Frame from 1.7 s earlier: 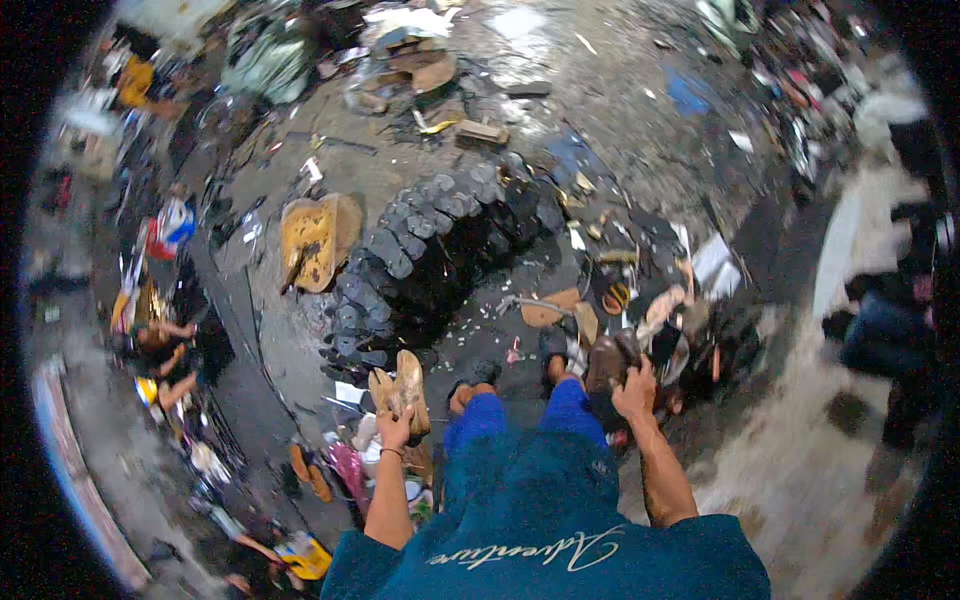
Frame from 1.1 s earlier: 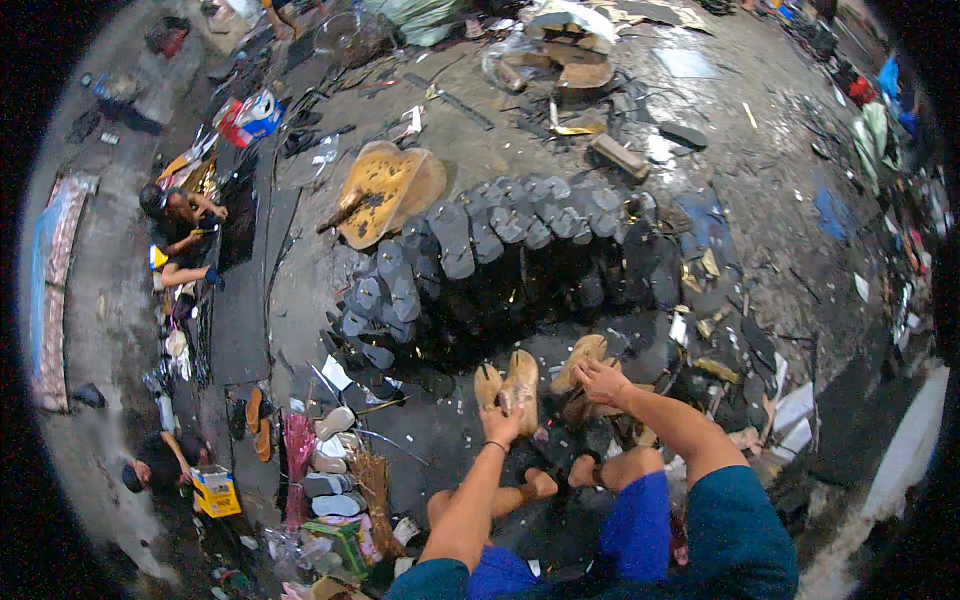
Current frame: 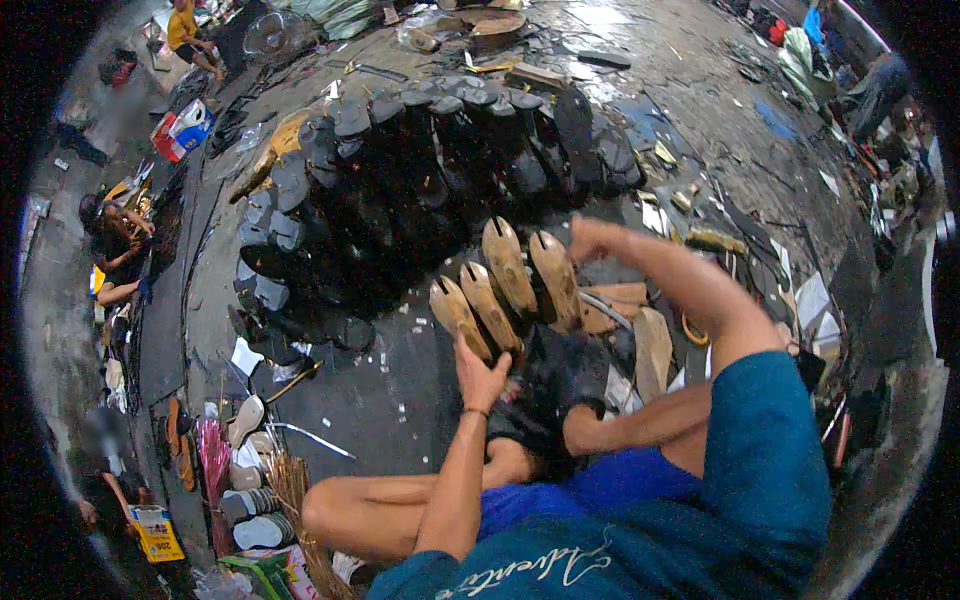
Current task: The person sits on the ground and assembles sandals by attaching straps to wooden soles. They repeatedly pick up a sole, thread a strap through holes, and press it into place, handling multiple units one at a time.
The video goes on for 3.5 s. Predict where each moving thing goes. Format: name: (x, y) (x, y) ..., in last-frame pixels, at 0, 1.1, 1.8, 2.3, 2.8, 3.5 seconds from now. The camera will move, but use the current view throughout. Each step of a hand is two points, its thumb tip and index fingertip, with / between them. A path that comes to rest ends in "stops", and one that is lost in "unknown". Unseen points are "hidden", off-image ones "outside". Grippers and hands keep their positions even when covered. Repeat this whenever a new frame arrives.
left hand: (505, 360)/(459, 337) (496, 434)/(494, 438) (511, 406)/(508, 411) (528, 399)/(526, 403) (519, 398)/(515, 402) (476, 404)/(468, 403)
right hand: (565, 252)/(572, 224) (587, 264)/(579, 247) (564, 247)/(563, 236) (573, 212)/(575, 206) (582, 207)/(585, 197) (564, 217)/(563, 206)

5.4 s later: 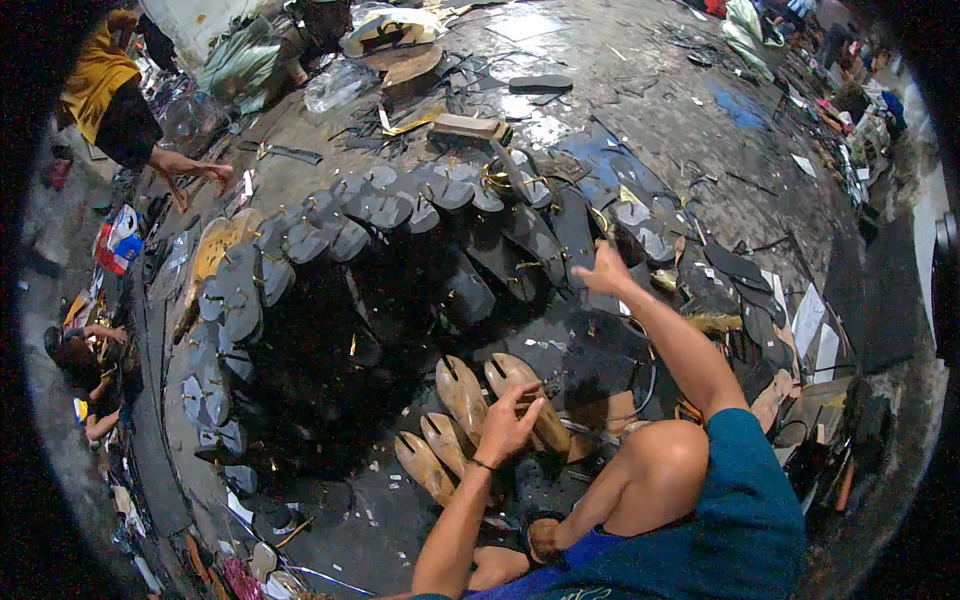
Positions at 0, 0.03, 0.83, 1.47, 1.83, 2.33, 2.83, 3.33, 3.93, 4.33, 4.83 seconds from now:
wooden shoe last: (423, 466) (423, 466) (423, 466) (423, 466) (423, 466) (423, 466) (423, 466) (430, 457) (491, 564) (420, 595) (371, 527)
brown sandal with gold strap: (573, 232) (571, 234) (539, 238) (502, 590) outside outside (472, 587) (389, 555) (376, 565) (426, 589) (366, 544)
left hand: (539, 401)/(533, 384) (542, 402)/(535, 385) (517, 414)/(507, 396) outside/(476, 575) outside outside outside/(480, 572) (387, 563)/(385, 527) (351, 565)/(365, 534) outside/(420, 543) (401, 565)/(369, 521)
right hand: (588, 262)/(601, 243) (580, 272)/(594, 255) (573, 273)/(569, 248) (583, 582)/(544, 556) outside outside outside/(498, 560) (456, 500)/(454, 471) (551, 572)/(521, 532) outside/(451, 587) (445, 579)/(406, 553)

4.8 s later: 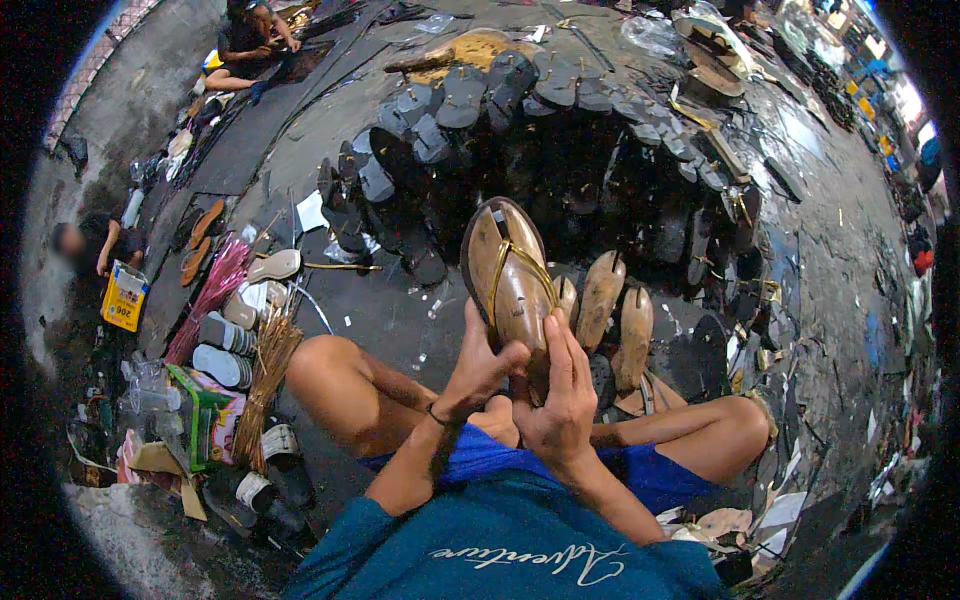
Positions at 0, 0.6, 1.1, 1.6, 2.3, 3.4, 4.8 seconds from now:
wooden shoe last: (513, 288) (519, 399) (522, 410) (536, 344) (599, 445) (521, 356) (531, 288)
brown sandal with gold strap: (504, 292) (525, 404) (525, 415) (507, 350) (549, 440) (452, 345) (320, 346)
left hand: (521, 330)/(500, 287) (486, 444)/(502, 365) (467, 498)/(491, 391) (581, 447)/(490, 314) (523, 462)/(520, 485) (454, 375)/(494, 351) (393, 325)/(350, 310)
right hand: (520, 380)/(555, 319) (550, 440)/(537, 433) (552, 461)/(528, 454) (546, 497)/(559, 386) (632, 475)/(580, 441) (518, 427)/(543, 365) (452, 180)/(445, 170)

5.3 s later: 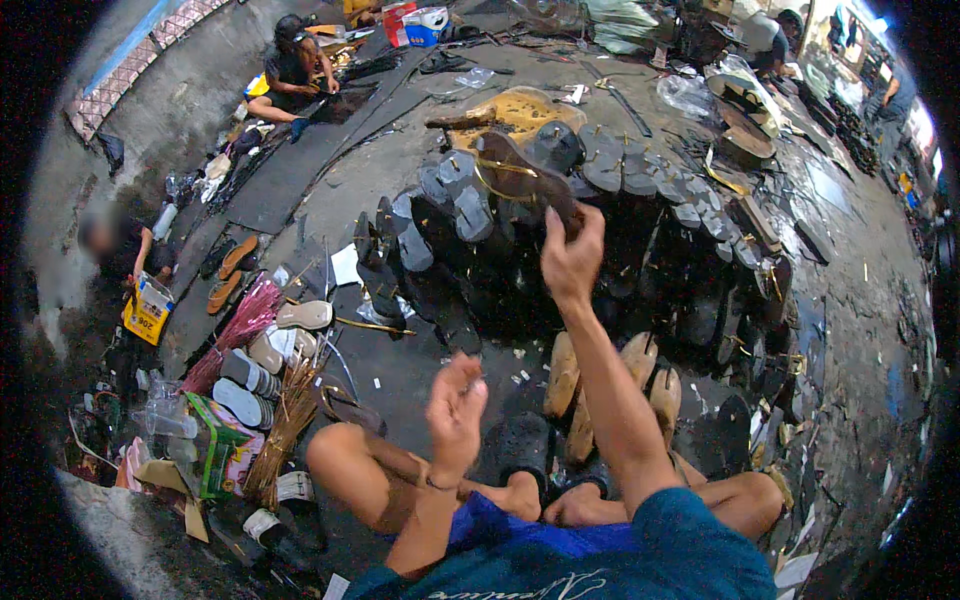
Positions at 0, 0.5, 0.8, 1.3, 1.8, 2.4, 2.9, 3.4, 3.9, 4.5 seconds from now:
wooden shoe last: (638, 363) (638, 363) (638, 363) (638, 363) (636, 370) (577, 483) (511, 437) (536, 416) (537, 504) (603, 477)
brown sandal with gold strap: (525, 180) (537, 464) (530, 515) (531, 573) (510, 493) (490, 422) (499, 441) (530, 426) (559, 500) (592, 460)
left hand: (481, 388)/(460, 359) (537, 483)/(529, 459) (526, 522)/(528, 498) (523, 587)/(533, 560) (506, 476)/(495, 451) (485, 413)/(504, 404) (468, 427)/(526, 413) (544, 443)/(523, 410) (487, 584)/(522, 479) (594, 550)/(561, 448)
right hand: (554, 214)/(570, 206) (559, 490)/(572, 469) (563, 520)/(580, 505) (567, 585)/(565, 553) (607, 389)/(643, 366) (638, 528)/(594, 507) (528, 509)/(565, 465) (534, 516)/(583, 452) (575, 531)/(545, 531) (622, 523)/(570, 483)

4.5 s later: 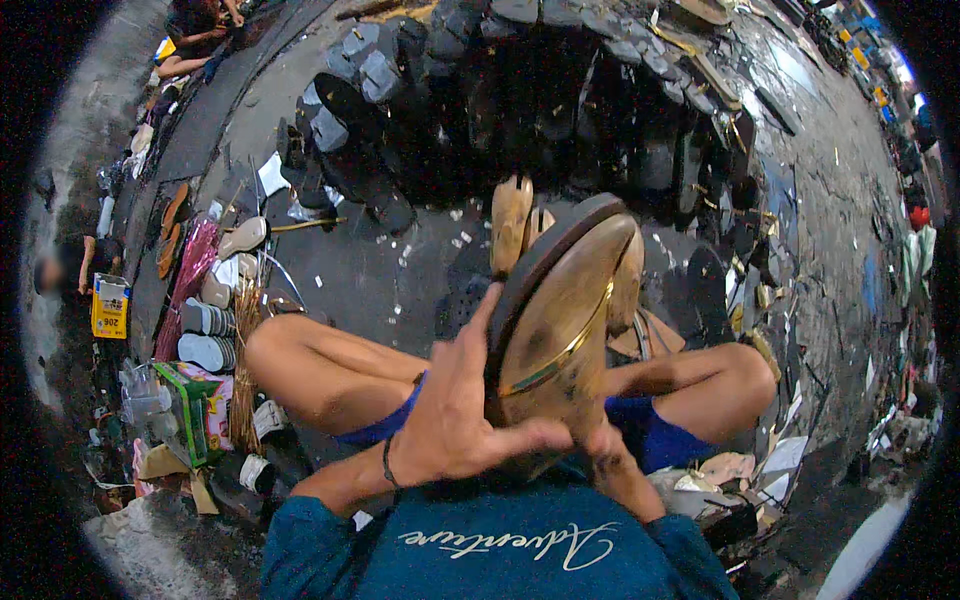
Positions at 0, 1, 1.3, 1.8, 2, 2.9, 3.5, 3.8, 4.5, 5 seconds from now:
wooden shoe last: (562, 337) (638, 419) (548, 362) (531, 372) (526, 302) (567, 244) (587, 214) (587, 214) (597, 218) (586, 225)
wooden shoe last: (630, 285) (630, 285) (630, 285) (630, 285) (630, 285) (630, 285) (630, 285) (630, 285) (637, 246) (638, 253)
brown sandal with gold strap: (537, 312) (609, 376) (523, 337) (512, 344) (479, 280) (486, 275) (286, 348) (286, 350) stops
left hand: (557, 427)/(493, 297) (513, 435)/(526, 419) (482, 411)/(478, 355) (462, 420)/(465, 382) (446, 324)/(470, 289) (466, 298)/(491, 267) (301, 351)/(293, 351) (332, 279)/(307, 258) (585, 254)/(564, 214) (574, 235)/(556, 232)
right hand: (588, 391)/(522, 347) (627, 427)/(591, 339) (501, 413)/(527, 340) (485, 425)/(523, 348) (533, 389)/(561, 313) (522, 191)/(526, 167) (542, 182)/(542, 154) (660, 222)/(664, 199) (620, 285)/(657, 261) (618, 291)/(654, 265)

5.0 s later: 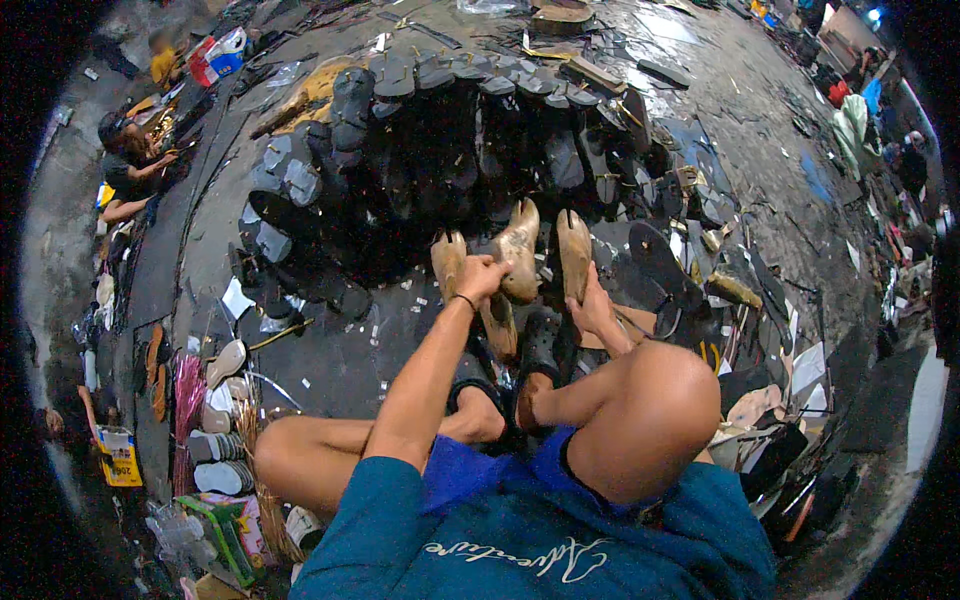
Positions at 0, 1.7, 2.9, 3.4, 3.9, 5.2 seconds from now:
wooden shoe last: (449, 262) (418, 298) (419, 294) (421, 292) (491, 256) (467, 278)
wooden shoe last: (498, 322) (498, 322) (489, 293) (487, 293) (540, 258) (512, 264)
wooden shoe last: (519, 252) (453, 275) stops
wooden shoe last: (574, 256) (517, 265) (513, 258) stops
left hand: (513, 265)/(498, 270) (437, 324)/(415, 320) (450, 337)/(410, 317) (439, 328)/(419, 317) (509, 288)/(485, 281) (460, 318)/(422, 287)
right hand: (574, 298)/(597, 261) (544, 278)/(551, 264) (496, 318)/(513, 291) (496, 322)/(509, 295) (541, 267)/(553, 262) (476, 315)/(497, 301)

